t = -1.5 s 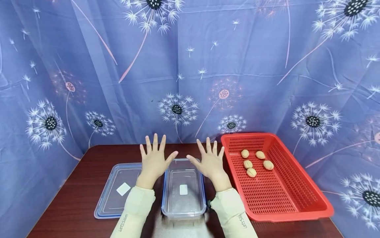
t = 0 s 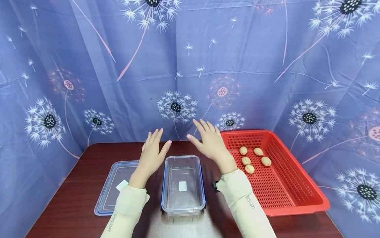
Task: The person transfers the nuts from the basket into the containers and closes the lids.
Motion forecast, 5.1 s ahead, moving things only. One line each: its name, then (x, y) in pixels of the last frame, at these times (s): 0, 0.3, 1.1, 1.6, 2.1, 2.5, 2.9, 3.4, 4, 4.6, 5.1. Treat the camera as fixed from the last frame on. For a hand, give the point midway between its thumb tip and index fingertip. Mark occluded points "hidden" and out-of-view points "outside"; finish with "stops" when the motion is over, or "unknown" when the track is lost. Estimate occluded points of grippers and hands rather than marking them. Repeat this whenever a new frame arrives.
left hand: (168, 136) (165, 137) (166, 158) (166, 170) (168, 174) stops
right hand: (193, 128) (198, 121) (231, 115) (243, 121) (247, 130) (245, 137) (243, 144) (246, 150) stops

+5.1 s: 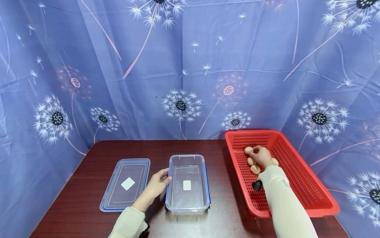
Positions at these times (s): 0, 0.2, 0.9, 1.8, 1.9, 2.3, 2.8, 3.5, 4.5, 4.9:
walnut: (249, 151) (249, 150) (251, 143) (236, 128) (233, 127) (219, 131) (205, 139) (192, 155) (184, 170) (181, 174)
right hand: (251, 151) (253, 151) (255, 143) (241, 128) (237, 127) (223, 131) (209, 140) (195, 157) (186, 171) (184, 174)

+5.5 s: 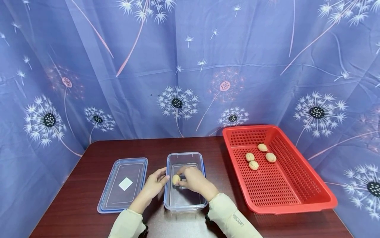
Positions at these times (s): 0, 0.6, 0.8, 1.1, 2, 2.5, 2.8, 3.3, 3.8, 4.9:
right hand: (179, 180) (180, 174) (181, 171) (182, 168) (196, 141) (228, 125) (244, 126) (261, 133) (270, 143) (271, 157)

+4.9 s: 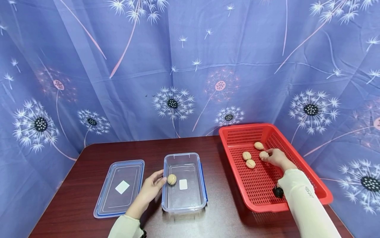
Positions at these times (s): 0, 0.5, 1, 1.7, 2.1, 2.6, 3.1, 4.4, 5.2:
walnut: (264, 156) (263, 153) (262, 147) (258, 142) (253, 136) (245, 131) (230, 129) (199, 145) (182, 166)
right hand: (267, 156) (265, 153) (263, 147) (260, 142) (255, 136) (246, 132) (232, 130) (201, 146) (184, 168)

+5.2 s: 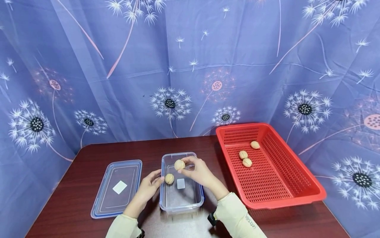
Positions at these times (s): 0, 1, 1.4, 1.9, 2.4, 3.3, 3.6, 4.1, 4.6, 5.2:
walnut: (179, 165) (170, 187) stops
right hand: (181, 167) (172, 188) (172, 191) (173, 190) (175, 178) (200, 143) (216, 131) (238, 123) (247, 130) (248, 143)

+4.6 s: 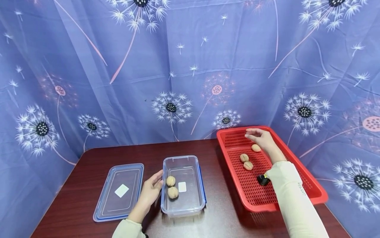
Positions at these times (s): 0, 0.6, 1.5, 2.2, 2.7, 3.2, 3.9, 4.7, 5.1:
walnut: (245, 158) (245, 158) (244, 158) (244, 158) (244, 155) (244, 151) (240, 143) (235, 136) (230, 133)
right hand: (248, 133) (249, 146) (248, 157) (248, 157) (247, 154) (247, 150) (244, 143) (239, 137) (234, 132)

